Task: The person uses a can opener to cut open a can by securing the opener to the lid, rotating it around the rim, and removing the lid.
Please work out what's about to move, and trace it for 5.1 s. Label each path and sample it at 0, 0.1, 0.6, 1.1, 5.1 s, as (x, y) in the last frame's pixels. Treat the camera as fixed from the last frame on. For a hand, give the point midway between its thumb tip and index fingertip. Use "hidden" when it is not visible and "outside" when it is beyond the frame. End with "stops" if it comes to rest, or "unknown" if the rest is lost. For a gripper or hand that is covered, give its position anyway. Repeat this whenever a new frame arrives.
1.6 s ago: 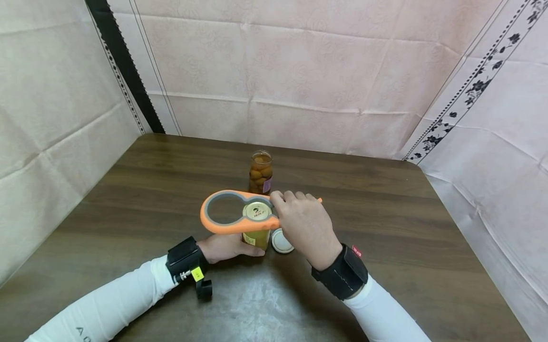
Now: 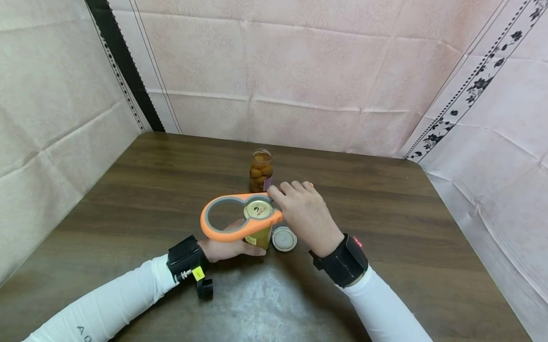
left hand: (269, 231) (269, 231) (266, 225) (267, 223) (263, 218)
right hand: (276, 197) (276, 197) (276, 195) (273, 193) (264, 188)

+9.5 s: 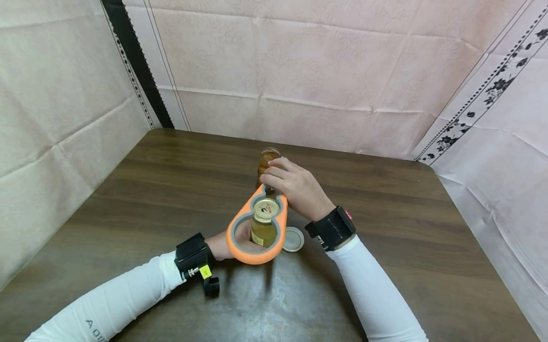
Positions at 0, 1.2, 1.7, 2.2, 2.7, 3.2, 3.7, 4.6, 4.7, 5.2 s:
orange and gray jar opener: (263, 218) (258, 217) (258, 213) (260, 211) (263, 204) (263, 200) (262, 199) (263, 187) (264, 186) (274, 188)
gold jar lid with white underside: (266, 209) (262, 210) (263, 207) (265, 206) (268, 200) (269, 197) (267, 195) (268, 195) (270, 195) (282, 197)
right hand: (263, 183) (270, 187) (274, 188) (272, 190) (276, 185) (286, 181) (284, 184) (286, 186) (286, 186) (295, 191)

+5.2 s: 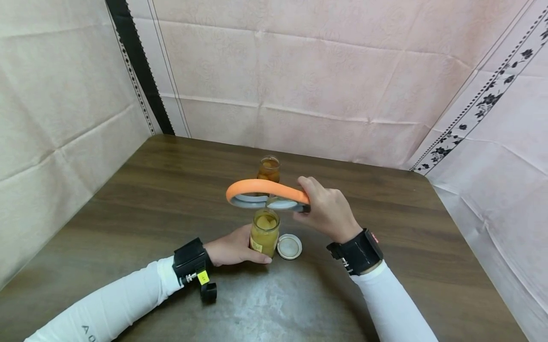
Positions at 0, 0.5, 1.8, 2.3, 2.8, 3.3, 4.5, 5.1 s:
orange and gray jar opener: (274, 194) (280, 192) (296, 198) (298, 208) (295, 221) (304, 231) (303, 242) (301, 243)
glass jar of yellow fruit: (265, 236) (265, 236) (264, 235) (264, 230) (265, 230) (262, 225) (268, 218) (271, 214)
gold jar lid with white underside: (282, 203) (287, 201) (305, 202) (308, 207) (304, 217) (313, 225) (311, 235) (309, 237)
left hand: (272, 247) (273, 248) (273, 247) (272, 244) (273, 241) (273, 238) (276, 234) (278, 230)
right hand: (295, 197) (301, 199) (313, 202) (321, 200) (316, 206) (319, 220) (317, 225) (314, 227)

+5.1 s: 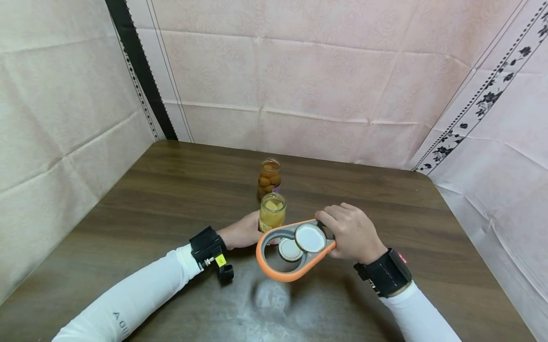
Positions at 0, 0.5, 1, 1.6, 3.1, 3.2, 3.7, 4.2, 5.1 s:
glass jar of yellow fruit: (272, 216) (276, 212) (278, 210) (283, 207) (297, 200) (298, 200) (298, 200) (301, 197) (304, 192)
left hand: (280, 231) (283, 227) (285, 225) (289, 221) (302, 212) (303, 211) (304, 211) (306, 208) (308, 201)

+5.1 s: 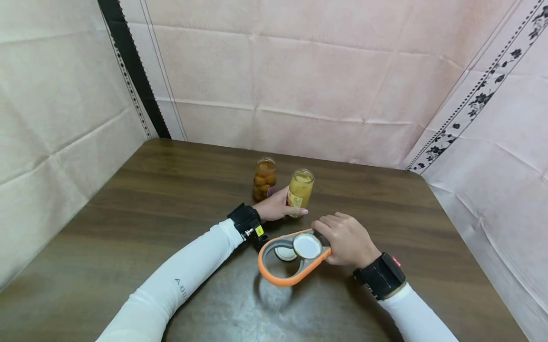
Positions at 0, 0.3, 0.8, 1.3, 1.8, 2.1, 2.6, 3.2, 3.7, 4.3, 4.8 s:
orange and gray jar opener: (301, 253) (300, 252) (300, 253) (299, 253) (298, 254) (298, 254) (298, 252) (298, 252) (300, 248) (303, 241) (308, 239)
gold jar lid with white underside: (307, 246) (307, 245) (307, 246) (306, 247) (305, 247) (305, 247) (305, 246) (305, 245) (307, 241) (309, 235) (313, 234)
left hand: (304, 201) (305, 199) (307, 197) (308, 195) (309, 194) (308, 193) (303, 196) (293, 201) (282, 208) (272, 216) (270, 217)
right hand: (313, 237) (313, 237) (312, 238) (311, 238) (311, 238) (311, 239) (313, 238) (313, 237) (314, 234) (321, 230) (326, 234)

